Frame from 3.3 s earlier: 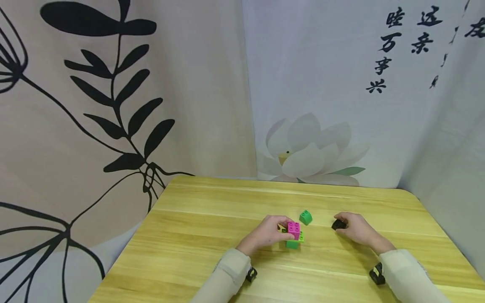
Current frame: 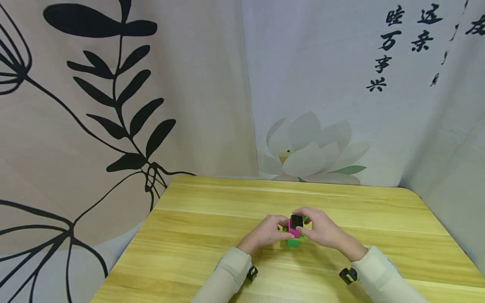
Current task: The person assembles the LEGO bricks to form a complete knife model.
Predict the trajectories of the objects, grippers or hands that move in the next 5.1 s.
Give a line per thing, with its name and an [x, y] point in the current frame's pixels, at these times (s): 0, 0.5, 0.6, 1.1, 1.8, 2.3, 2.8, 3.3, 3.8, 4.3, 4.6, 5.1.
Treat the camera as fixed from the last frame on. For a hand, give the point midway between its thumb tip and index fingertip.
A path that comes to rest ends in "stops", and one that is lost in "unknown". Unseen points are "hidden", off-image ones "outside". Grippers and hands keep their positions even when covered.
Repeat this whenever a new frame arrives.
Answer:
right hand: [289, 221] [288, 224] [288, 224] [288, 225] [288, 226] [288, 226] [289, 224] [303, 219] [307, 216] [300, 214] stops

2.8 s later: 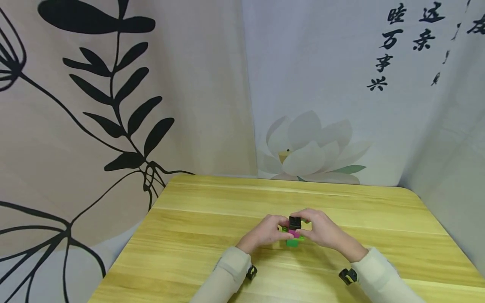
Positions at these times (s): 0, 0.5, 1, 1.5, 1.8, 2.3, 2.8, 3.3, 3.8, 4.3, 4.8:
right hand: [288, 224] [302, 219] [306, 215] [300, 214] [299, 215] [299, 218] [302, 220] [304, 215] [305, 211] [300, 211] [293, 217]

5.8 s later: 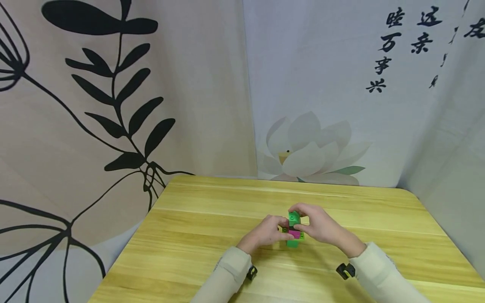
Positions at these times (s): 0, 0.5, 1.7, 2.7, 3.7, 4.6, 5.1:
right hand: [287, 220] [286, 219] [288, 220] [289, 220] [289, 221] [290, 220] [291, 232]

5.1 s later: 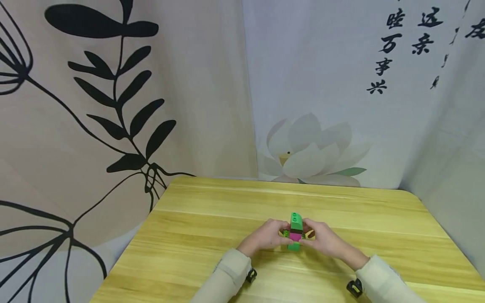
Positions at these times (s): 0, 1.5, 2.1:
black LEGO brick: [296, 231] [293, 211] [292, 210]
green sloped LEGO brick: [296, 221] [292, 204] [292, 205]
pink, lime and green LEGO assembly: [295, 241] [293, 229] [293, 228]
left hand: [290, 238] [289, 230] [289, 227]
right hand: [292, 233] [290, 224] [289, 223]

